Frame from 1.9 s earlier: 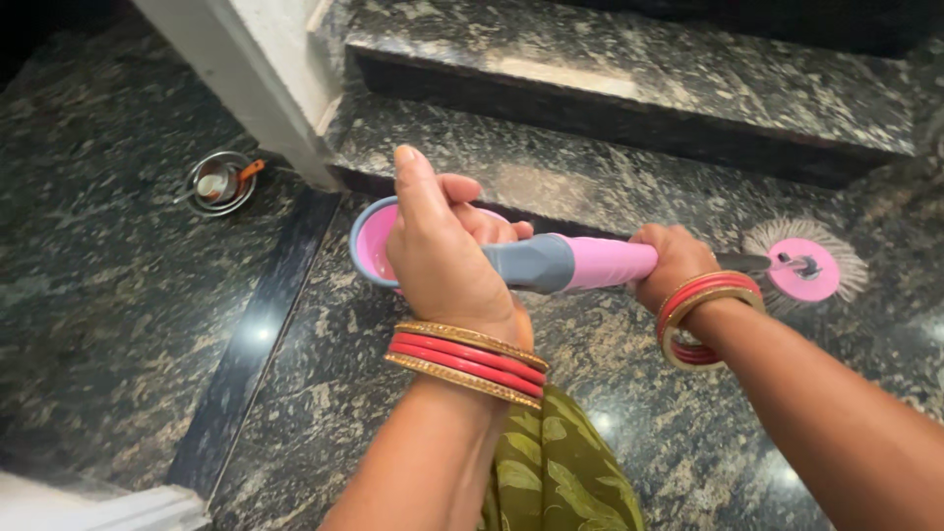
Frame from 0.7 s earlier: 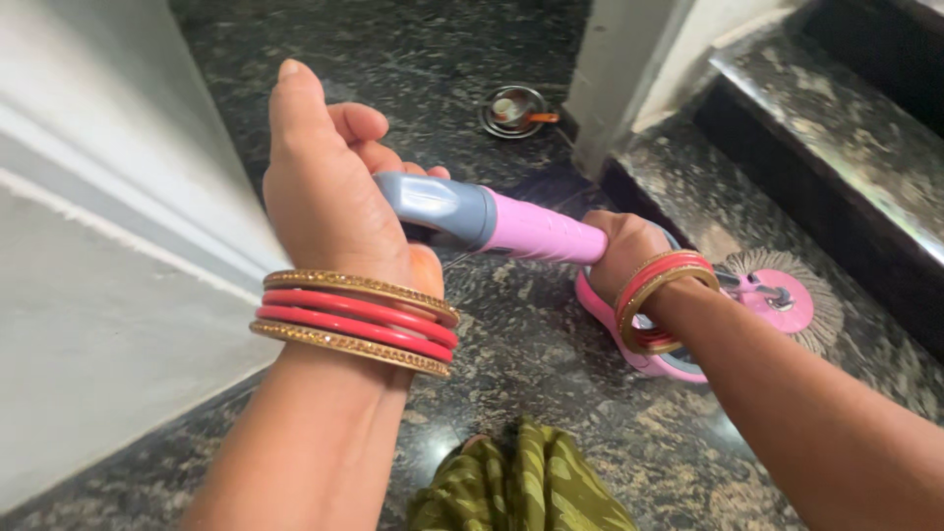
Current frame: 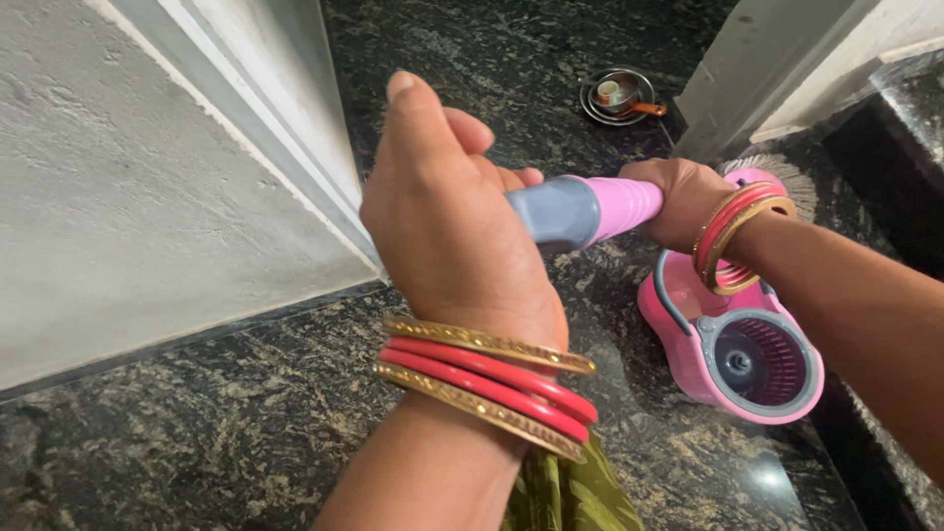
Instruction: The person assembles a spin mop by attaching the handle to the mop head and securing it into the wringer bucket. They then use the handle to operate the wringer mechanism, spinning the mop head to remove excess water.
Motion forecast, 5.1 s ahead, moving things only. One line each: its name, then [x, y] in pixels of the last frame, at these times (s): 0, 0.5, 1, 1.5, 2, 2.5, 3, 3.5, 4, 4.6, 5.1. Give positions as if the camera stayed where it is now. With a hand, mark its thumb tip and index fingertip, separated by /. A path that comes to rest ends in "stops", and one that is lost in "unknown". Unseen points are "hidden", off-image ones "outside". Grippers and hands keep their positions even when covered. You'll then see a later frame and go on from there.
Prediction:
pink and grey spin mop: [622, 204] [672, 210] [801, 290] outside outside outside outside outside [729, 268] [591, 221] [615, 195]
left hand: [393, 78]/[471, 132] [407, 45]/[497, 97] [575, 67]/[642, 134] outside outside outside outside [915, 116]/[920, 196] [552, 15]/[587, 79] [324, 74]/[381, 113] [362, 67]/[433, 120]
right hand: [632, 224]/[626, 205] [677, 223]/[669, 208] [761, 290]/[760, 282] outside outside outside outside [899, 438]/[890, 408] [712, 298]/[714, 279] [619, 241]/[602, 223] [629, 218]/[611, 199]

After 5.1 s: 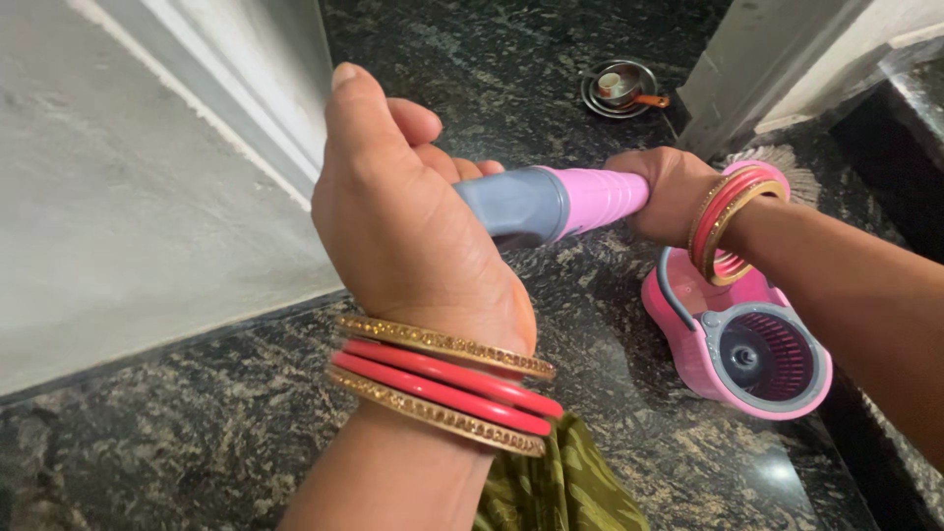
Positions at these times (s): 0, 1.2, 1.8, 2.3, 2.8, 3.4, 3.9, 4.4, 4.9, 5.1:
pink and grey spin mop: [608, 196] [798, 149] [850, 213] outside outside outside outside outside [913, 402] [846, 351]
left hand: [336, 76]/[413, 128] [717, 3]/[769, 61] outside/[777, 42] [865, 29]/[929, 79] outside outside outside outside [763, 109]/[803, 150] [628, 43]/[676, 90]
right hand: [626, 217]/[608, 197] [754, 208]/[757, 174] [817, 238]/[806, 206] [924, 363]/[915, 317] outside outside outside outside [869, 409]/[855, 378] [791, 370]/[812, 348]

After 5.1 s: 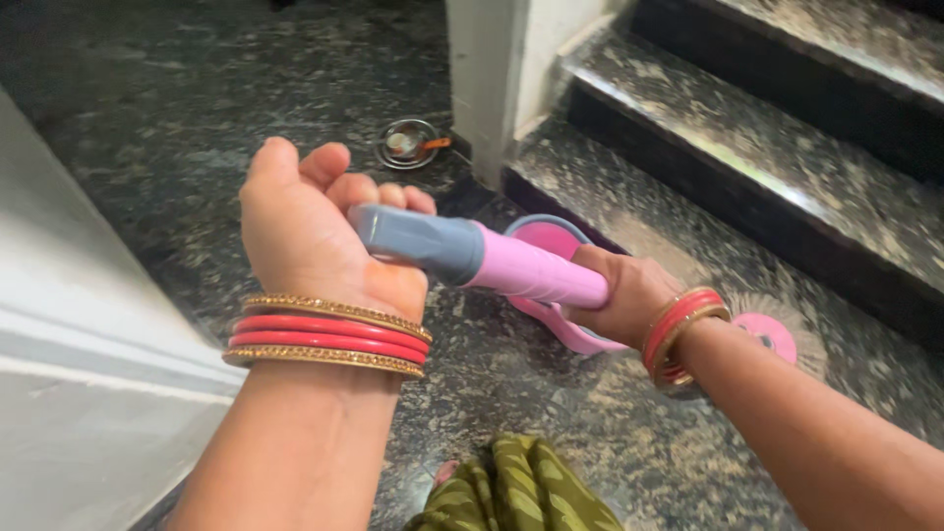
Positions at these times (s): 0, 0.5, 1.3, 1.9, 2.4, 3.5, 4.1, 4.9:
pink and grey spin mop: [563, 280] [460, 266] [664, 293] [732, 219] [847, 225] outside outside outside
left hand: [276, 147]/[333, 164] [463, 271]/[460, 264] [690, 326]/[701, 301] [741, 249]/[765, 224] [860, 267]/[871, 244] outside outside [913, 473]/[916, 451]
right hand: [570, 308]/[576, 285] [486, 322]/[493, 297] [660, 370]/[670, 333] [704, 295]/[705, 266] [777, 293]/[779, 278] [860, 364]/[857, 347] outside outside

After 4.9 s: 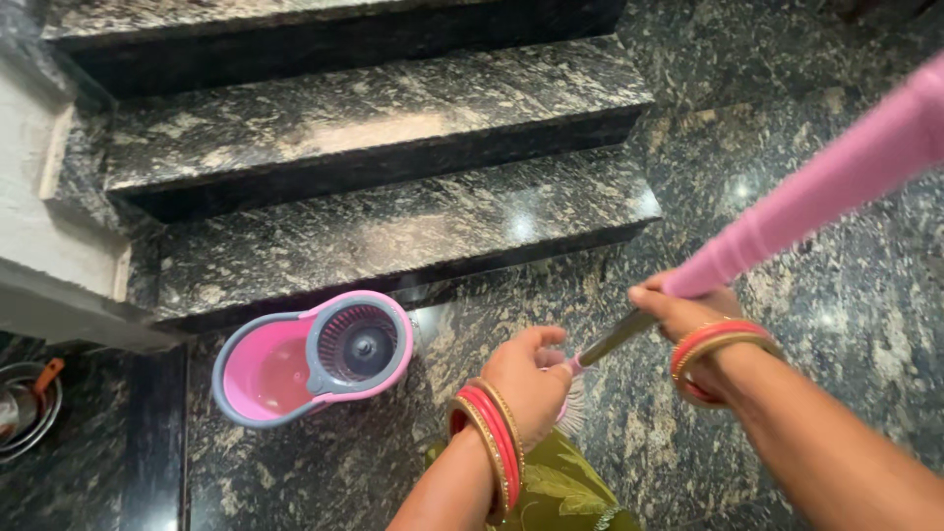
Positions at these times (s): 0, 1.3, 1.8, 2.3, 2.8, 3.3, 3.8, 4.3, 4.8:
pink and grey spin mop: [711, 267] outside outside outside outside outside outside outside outside
left hand: [566, 367]/[560, 336] outside outside outside [3, 388]/outside [40, 406]/[28, 379] [70, 410]/[55, 384] [55, 393]/[43, 369] [75, 377]/[61, 357]
right hand: [634, 295]/[636, 296] [275, 493]/[256, 420] [215, 460]/[203, 413] [62, 427]/[47, 362] outside outside outside outside outside

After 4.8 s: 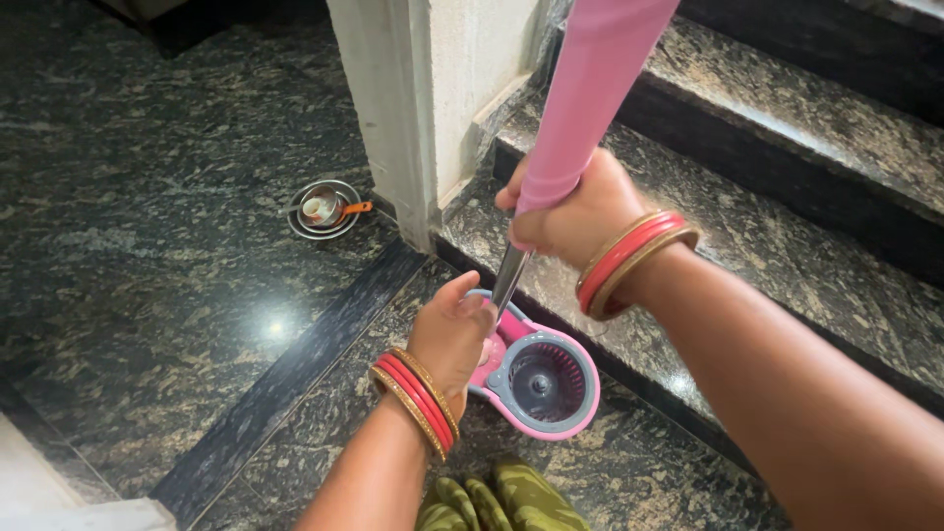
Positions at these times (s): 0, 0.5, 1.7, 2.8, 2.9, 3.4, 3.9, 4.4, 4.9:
pink and grey spin mop: [546, 186] [547, 205] [541, 182] [530, 167] [530, 180] [521, 171] [541, 179] [550, 200] [554, 209]
left hand: [493, 310]/[477, 278] [497, 317]/[482, 284] [495, 315]/[478, 279] [482, 319]/[468, 285] [492, 324]/[483, 286] [494, 319]/[484, 286] [499, 330]/[491, 295] [519, 332]/[509, 295] [526, 330]/[510, 294]
right hand: [510, 230]/[509, 207] [511, 247]/[512, 223] [507, 218]/[527, 167] [498, 201]/[516, 138] [492, 216]/[511, 160] [491, 213]/[516, 153] [510, 218]/[537, 159] [515, 235]/[539, 178] [523, 236]/[547, 184]

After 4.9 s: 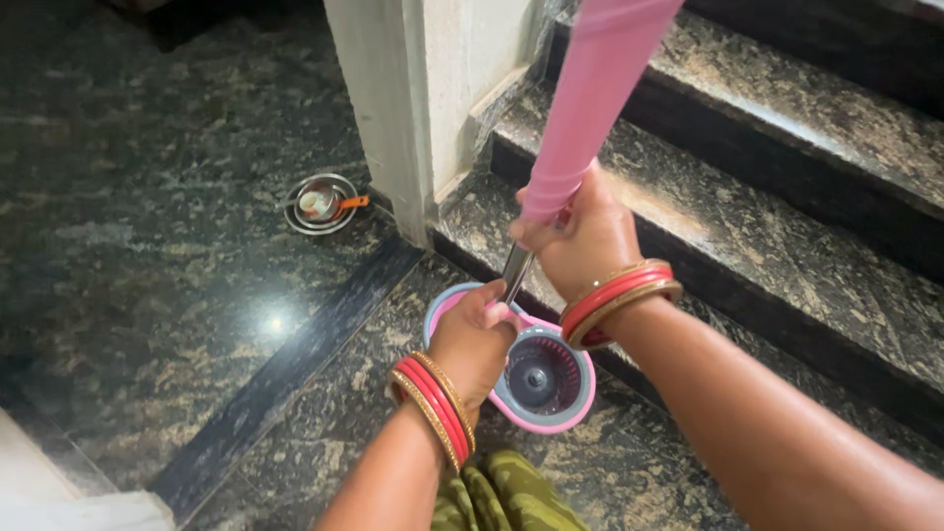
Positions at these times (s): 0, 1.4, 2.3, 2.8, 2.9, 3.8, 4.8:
pink and grey spin mop: [547, 195] [551, 156] [561, 154] [552, 141] [551, 155] [561, 160] [572, 145]
left hand: [519, 317]/[503, 282] [509, 314]/[497, 272] [500, 316]/[489, 280] [510, 323]/[497, 281] [506, 327]/[497, 287] [505, 312]/[492, 274] [491, 313]/[488, 284]
right hand: [514, 221]/[540, 168] [502, 184]/[534, 136] [510, 183]/[547, 151] [520, 169]/[551, 112] [514, 185]/[556, 119] [541, 191]/[560, 139] [524, 180]/[553, 153]

